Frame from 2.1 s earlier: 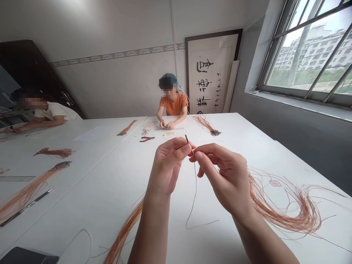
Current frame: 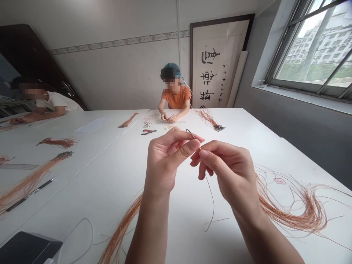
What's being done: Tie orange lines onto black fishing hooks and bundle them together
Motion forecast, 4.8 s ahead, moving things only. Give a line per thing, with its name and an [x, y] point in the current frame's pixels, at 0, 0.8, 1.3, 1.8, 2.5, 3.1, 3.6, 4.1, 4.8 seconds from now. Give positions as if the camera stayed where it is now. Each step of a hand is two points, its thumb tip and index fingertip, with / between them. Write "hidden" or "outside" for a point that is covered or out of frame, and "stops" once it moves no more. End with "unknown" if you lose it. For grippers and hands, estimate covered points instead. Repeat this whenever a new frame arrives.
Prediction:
right hand: [198, 151]/[194, 164] [199, 153]/[199, 170] [205, 157]/[204, 170] [207, 156]/[204, 169] [209, 155]/[204, 170] [206, 155]/[203, 169] [207, 155]/[202, 171] stops

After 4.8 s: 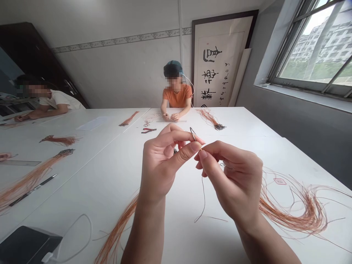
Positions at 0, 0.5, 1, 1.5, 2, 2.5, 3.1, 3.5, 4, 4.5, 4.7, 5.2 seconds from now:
black fishing hook with orange line: [200, 147] [200, 147] [199, 147] [200, 147] [201, 147] [201, 147] [199, 144] [195, 149] [198, 151] [211, 133] [210, 130] [176, 149]
left hand: [199, 144]/[202, 144] [199, 143]/[202, 144] [199, 144]/[201, 145] [199, 144]/[204, 145] [200, 143]/[205, 146] [200, 143]/[207, 146] [200, 143]/[203, 145] [199, 141]/[197, 149] [204, 143]/[204, 149] [205, 137]/[209, 155] [193, 147]/[196, 152] [144, 196]/[140, 187]
right hand: [202, 154]/[199, 171] [201, 154]/[201, 173] [201, 152]/[199, 171] [201, 153]/[201, 174] [203, 153]/[201, 173] [203, 153]/[202, 174] [200, 150]/[199, 169] [211, 130]/[208, 138] [205, 137]/[200, 138] [217, 122]/[218, 125] [219, 117]/[218, 121] [176, 143]/[177, 143]

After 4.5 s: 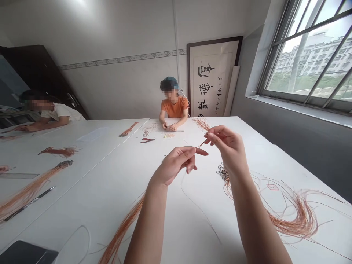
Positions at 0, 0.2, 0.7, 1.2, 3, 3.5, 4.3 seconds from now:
black fishing hook with orange line: [202, 144] [203, 141] [175, 158] [174, 159] hidden hidden hidden
left hand: [197, 147]/[201, 162] [188, 155]/[191, 161] [144, 203]/[141, 197] [125, 230]/[122, 210] [136, 151]/[133, 148] [133, 151]/[130, 148] [132, 150]/[128, 148]
right hand: [206, 134]/[208, 137] [209, 129]/[209, 133] [174, 152]/[176, 152] [170, 154]/[172, 153] [225, 172]/[225, 169] [226, 170]/[227, 168] [220, 164]/[222, 162]

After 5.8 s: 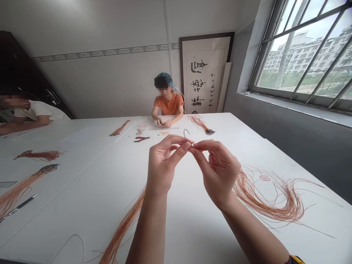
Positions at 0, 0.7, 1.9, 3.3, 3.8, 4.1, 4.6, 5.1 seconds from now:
black fishing hook with orange line: [190, 144] [190, 148] [190, 147] [188, 149] [185, 152] [181, 150] [189, 150] [191, 148]
left hand: [191, 142]/[192, 145] [190, 144]/[193, 148] [193, 144]/[190, 148] [188, 145]/[192, 150] [183, 143]/[185, 148] [179, 139]/[181, 146] [189, 141]/[193, 151] [191, 142]/[193, 146]
right hand: [192, 151]/[194, 149] [189, 151]/[190, 161] [188, 152]/[190, 159] [187, 155]/[187, 159] [180, 165]/[186, 170] [183, 168]/[182, 175] [187, 155]/[185, 156] [194, 153]/[192, 156]

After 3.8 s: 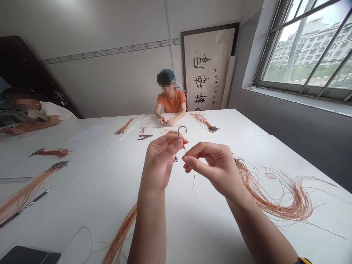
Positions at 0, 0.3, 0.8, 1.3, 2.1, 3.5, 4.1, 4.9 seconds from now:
black fishing hook with orange line: [184, 149] [181, 147] [188, 147] [191, 145] [191, 147] [191, 155] [193, 155] [194, 155]
left hand: [183, 140]/[184, 144] [178, 136]/[181, 143] [188, 138]/[193, 148] [191, 139]/[192, 143] [183, 133]/[183, 132] [190, 145]/[186, 139] [194, 147]/[189, 140] [196, 147]/[192, 139]
right hand: [180, 162]/[186, 167] [183, 165]/[182, 172] [187, 152]/[185, 153] [194, 150]/[192, 153] [191, 150]/[193, 156] [190, 159]/[191, 165] [192, 159]/[192, 166] [193, 157]/[195, 166]

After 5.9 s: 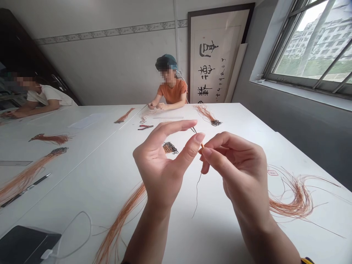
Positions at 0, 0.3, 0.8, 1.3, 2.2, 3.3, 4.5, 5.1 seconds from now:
black fishing hook with orange line: [202, 145] [203, 145] [202, 145] [202, 146] [203, 146] [201, 145] [202, 144] [192, 134]
left hand: [204, 139]/[198, 125] [204, 138]/[199, 125] [204, 136]/[199, 125] [204, 137]/[204, 126] [206, 137]/[205, 127] [203, 134]/[202, 127] [204, 135]/[203, 130] [194, 128]/[187, 116]
right hand: [202, 149]/[203, 162] [202, 149]/[203, 161] [201, 148]/[204, 161] [201, 148]/[203, 164] [201, 149]/[203, 163] [199, 149]/[203, 163] [202, 146]/[205, 163] [196, 140]/[197, 149]

